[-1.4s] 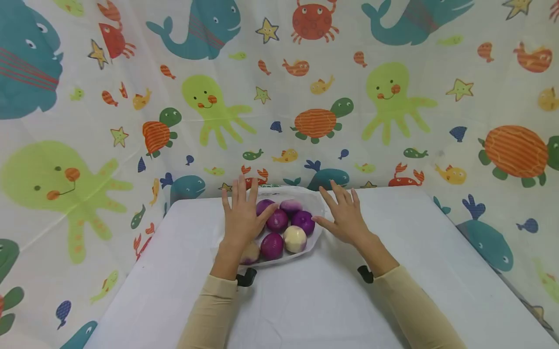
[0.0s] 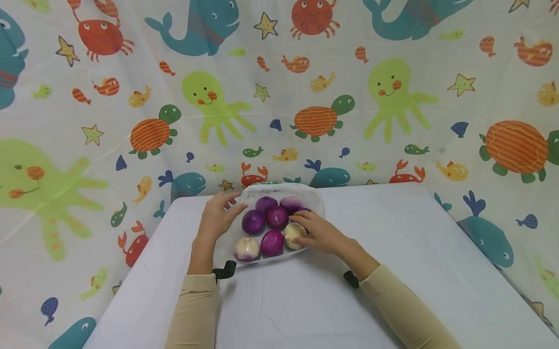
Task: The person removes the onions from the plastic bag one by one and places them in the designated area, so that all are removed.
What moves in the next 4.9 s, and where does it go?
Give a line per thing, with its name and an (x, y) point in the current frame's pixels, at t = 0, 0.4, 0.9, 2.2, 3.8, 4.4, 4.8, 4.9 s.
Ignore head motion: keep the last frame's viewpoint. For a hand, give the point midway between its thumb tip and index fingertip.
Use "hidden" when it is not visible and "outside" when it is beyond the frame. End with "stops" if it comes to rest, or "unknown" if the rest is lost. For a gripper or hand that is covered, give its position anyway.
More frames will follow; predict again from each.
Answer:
pale cream onion: (294, 237) (294, 236) (295, 236) (347, 187) (407, 185) (407, 192) stops
right hand: (287, 231) (286, 238) (287, 238) (342, 186) (407, 181) (409, 188) stops

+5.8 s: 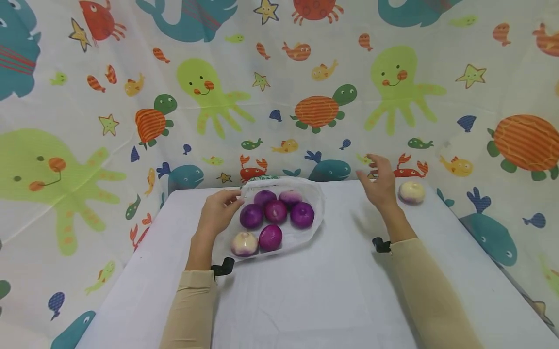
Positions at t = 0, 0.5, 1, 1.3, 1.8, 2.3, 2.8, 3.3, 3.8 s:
dark purple onion: (302, 215) (302, 215) (302, 215) (302, 215) (298, 217) (299, 220) (299, 213) (307, 198) (321, 186)
right hand: (358, 163) (289, 204) (288, 211) (291, 213) (293, 219) (293, 223) (292, 215) (299, 200) (313, 188)

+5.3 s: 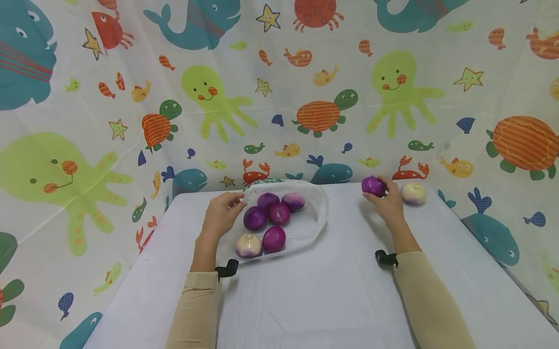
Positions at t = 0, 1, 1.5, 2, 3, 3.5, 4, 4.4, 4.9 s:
dark purple onion: (374, 187) (386, 196) (383, 197) (382, 197) (388, 197) stops
right hand: (369, 184) (383, 195) (383, 193) (379, 195) (388, 194) (381, 184) (358, 172) (332, 175) (300, 193)

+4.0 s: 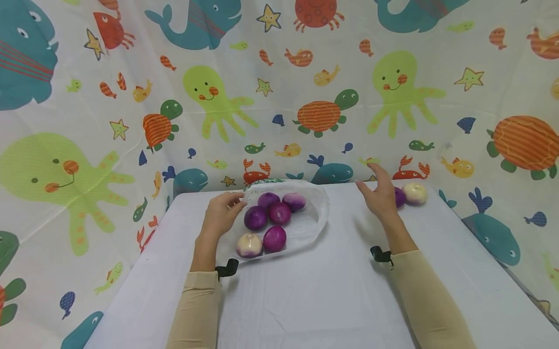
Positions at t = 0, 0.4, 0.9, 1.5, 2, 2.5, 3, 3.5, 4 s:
magenta onion: (274, 239) (274, 239) (274, 239) (274, 239) (274, 239) (274, 239) (275, 241) (278, 234) (285, 215)
right hand: (358, 172) (333, 175) (301, 193) (280, 211) (272, 228) (268, 236) (264, 243) (268, 236) (278, 216)

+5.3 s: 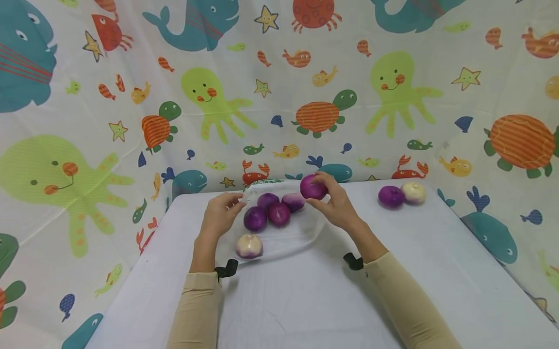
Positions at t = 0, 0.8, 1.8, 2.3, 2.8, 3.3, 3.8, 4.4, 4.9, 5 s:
magenta onion: (314, 188) (328, 182) (352, 181) (358, 182) (361, 188) (365, 192) stops
right hand: (305, 191) (321, 185) (343, 178) (350, 180) (354, 184) (358, 189) (360, 192) (360, 196) stops

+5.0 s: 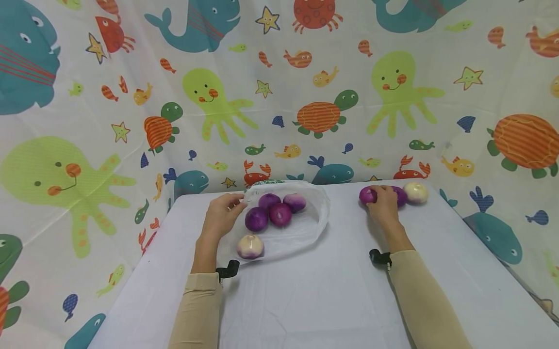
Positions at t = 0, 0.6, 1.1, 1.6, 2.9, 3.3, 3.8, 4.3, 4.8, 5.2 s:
right hand: (366, 196) (365, 195) (364, 193) (352, 185) (287, 203) (270, 213) (252, 225) (245, 241) (242, 247) (243, 248)

